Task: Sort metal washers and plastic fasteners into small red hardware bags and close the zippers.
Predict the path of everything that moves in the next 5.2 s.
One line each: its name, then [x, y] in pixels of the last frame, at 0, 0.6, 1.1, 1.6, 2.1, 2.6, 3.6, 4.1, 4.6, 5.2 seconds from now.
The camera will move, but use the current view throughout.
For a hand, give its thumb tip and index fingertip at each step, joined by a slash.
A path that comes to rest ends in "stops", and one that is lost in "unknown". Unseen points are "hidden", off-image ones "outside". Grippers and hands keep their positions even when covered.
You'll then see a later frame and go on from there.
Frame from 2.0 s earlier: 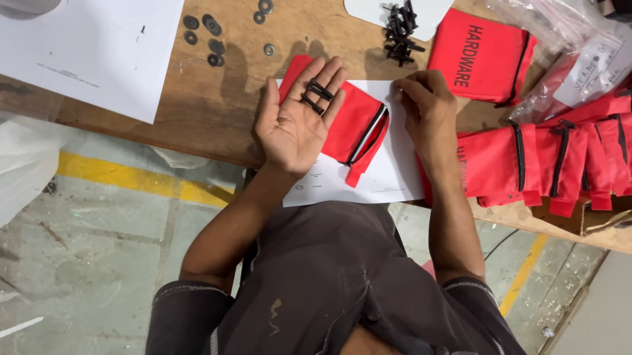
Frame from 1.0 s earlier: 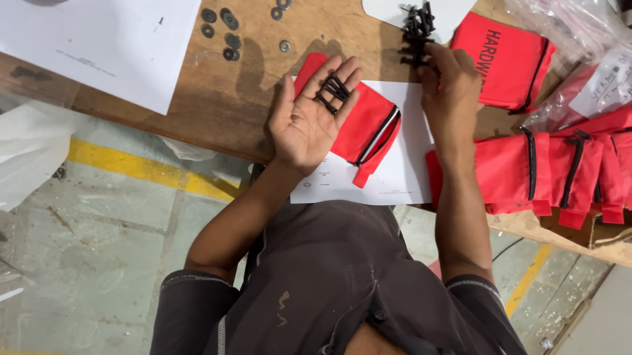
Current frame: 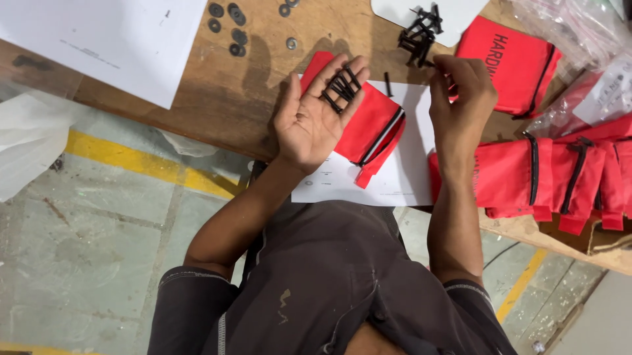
right hand: [438, 73]/[437, 59] [389, 70]/[392, 63] [407, 53]/[408, 49] [406, 76]/[411, 65] [368, 76]/[365, 64] [434, 62]/[435, 49] [441, 64]/[442, 64] [331, 121]/[336, 116] [367, 102]/[371, 98] [326, 134]/[338, 88]

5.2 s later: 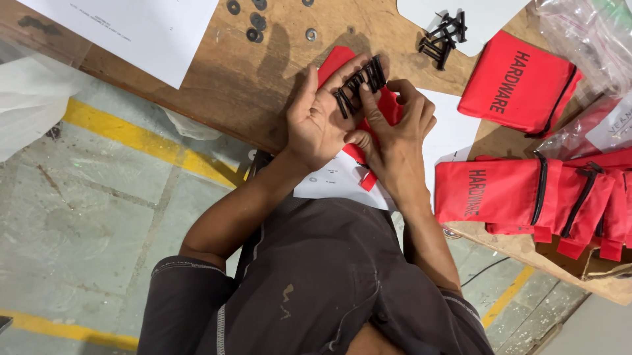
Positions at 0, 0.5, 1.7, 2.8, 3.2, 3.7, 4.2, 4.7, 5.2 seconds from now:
red hardware zipper pouch: [369, 113] [369, 113] [369, 113] [369, 113] [369, 113] [374, 107] [406, 103] [411, 108] [411, 115]
bunch of black screws: [358, 85] [359, 86] [356, 87] [421, 120] [444, 131] [427, 157] [406, 151] [423, 144] [429, 134]
left hand: [305, 67]/[365, 56] [304, 68]/[364, 58] [307, 66]/[364, 58] [411, 102]/[431, 84] [424, 133]/[423, 111] [396, 133]/[404, 122] [422, 142]/[431, 130] [429, 140]/[437, 126] [429, 136]/[437, 120]
right hand: [342, 134]/[361, 89] [341, 134]/[357, 96] [427, 87]/[435, 81] [426, 100]/[405, 80] [467, 119]/[452, 108] [443, 138]/[415, 132] [422, 131]/[404, 133] [473, 116]/[406, 117] [475, 91]/[406, 121]

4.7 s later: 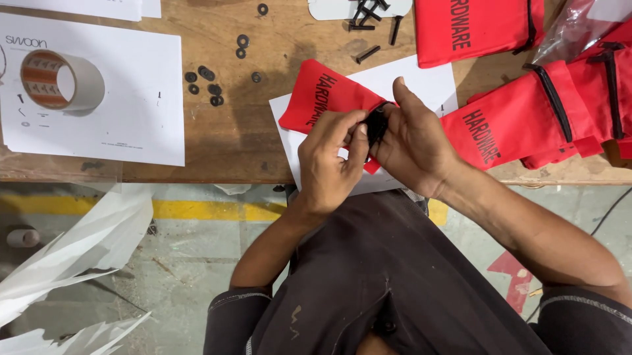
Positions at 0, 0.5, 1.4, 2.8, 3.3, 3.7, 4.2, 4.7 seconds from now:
red hardware zipper pouch: [331, 106] [334, 113] [329, 130] [356, 123] [342, 147] [337, 144] [343, 144] [327, 146]
left hand: [365, 125]/[364, 109] [361, 122]/[361, 104] [326, 132]/[321, 118] [350, 129]/[350, 107] [320, 150]/[317, 129] [316, 148]/[313, 126] [347, 154]/[345, 132] [317, 148]/[308, 124]
right hand: [404, 79]/[349, 110] [381, 60]/[348, 114] outside [535, 146]/[556, 134] [411, 120]/[410, 101] [390, 133]/[389, 113] [380, 139]/[380, 108] [385, 123]/[386, 103]

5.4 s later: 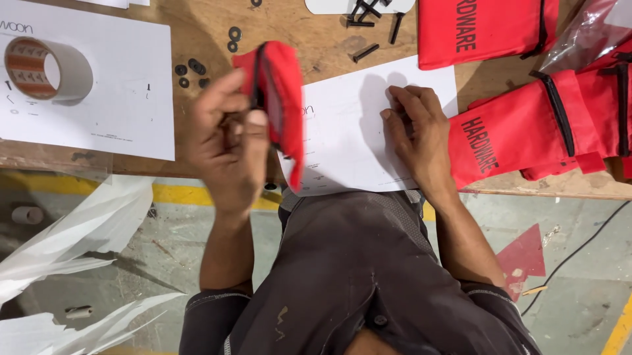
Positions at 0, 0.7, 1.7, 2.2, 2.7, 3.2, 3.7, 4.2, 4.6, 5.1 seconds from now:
red hardware zipper pouch: [274, 101] [316, 112] [256, 140] stops
left hand: [259, 111]/[243, 87] [351, 123]/[346, 93] [227, 136]/[224, 122] [187, 141]/[209, 103] [174, 150]/[192, 113] [172, 147]/[191, 109] [192, 137]/[188, 117] [184, 139]/[190, 108] [174, 145]/[183, 108] [176, 146]/[184, 109]
right hand: [386, 113]/[393, 89] [398, 104]/[398, 83] [192, 68]/[178, 63] [220, 123]/[192, 124] [186, 77]/[168, 80] [187, 80]/[176, 81] [185, 73]/[172, 75] [197, 92]/[187, 89] [196, 111]/[193, 105] [205, 117]/[191, 114]

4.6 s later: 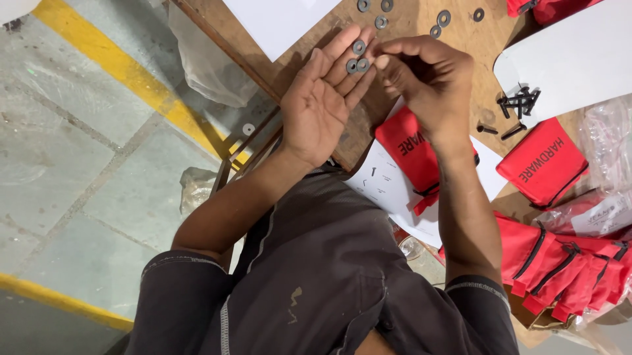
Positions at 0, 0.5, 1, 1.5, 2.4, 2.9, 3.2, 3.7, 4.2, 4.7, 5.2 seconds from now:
bunch of metal washers: [357, 59] [357, 60] [356, 58] [341, 64] [353, 71] [338, 71] [336, 71] [339, 69] [340, 71] [340, 71] [328, 67]
left hand: [311, 53]/[353, 31] [311, 55]/[354, 34] [304, 51]/[350, 29] [289, 62]/[333, 37] [299, 63]/[353, 43] [281, 64]/[338, 43] [280, 65]/[335, 42] [276, 61]/[335, 42] [278, 63]/[336, 45] stops
right hand: [382, 61]/[382, 51] [374, 71]/[377, 59] [408, 51]/[409, 45] [385, 31]/[381, 14] [374, 39]/[376, 27] [381, 50]/[376, 29] [378, 38]/[377, 24] [369, 92]/[366, 82] [383, 45]/[384, 29] [373, 57]/[379, 45] [340, 79]/[341, 64]

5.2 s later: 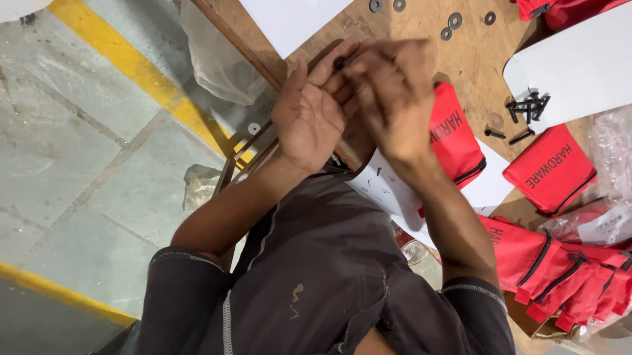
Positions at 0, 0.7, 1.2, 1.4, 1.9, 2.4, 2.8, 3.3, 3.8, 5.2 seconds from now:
bunch of metal washers: [342, 65] [356, 67] [354, 67] [353, 67] [354, 68] [349, 56] [348, 66] [353, 71] [351, 70] [348, 69]
right hand: [354, 77]/[356, 62] [412, 31]/[414, 29] [381, 8]/outside [392, 11]/outside [409, 28]/[411, 17] [343, 90]/[344, 71] [376, 69]/[372, 53] [402, 35]/[402, 13] [385, 68]/[392, 55] [406, 10]/[412, 3]

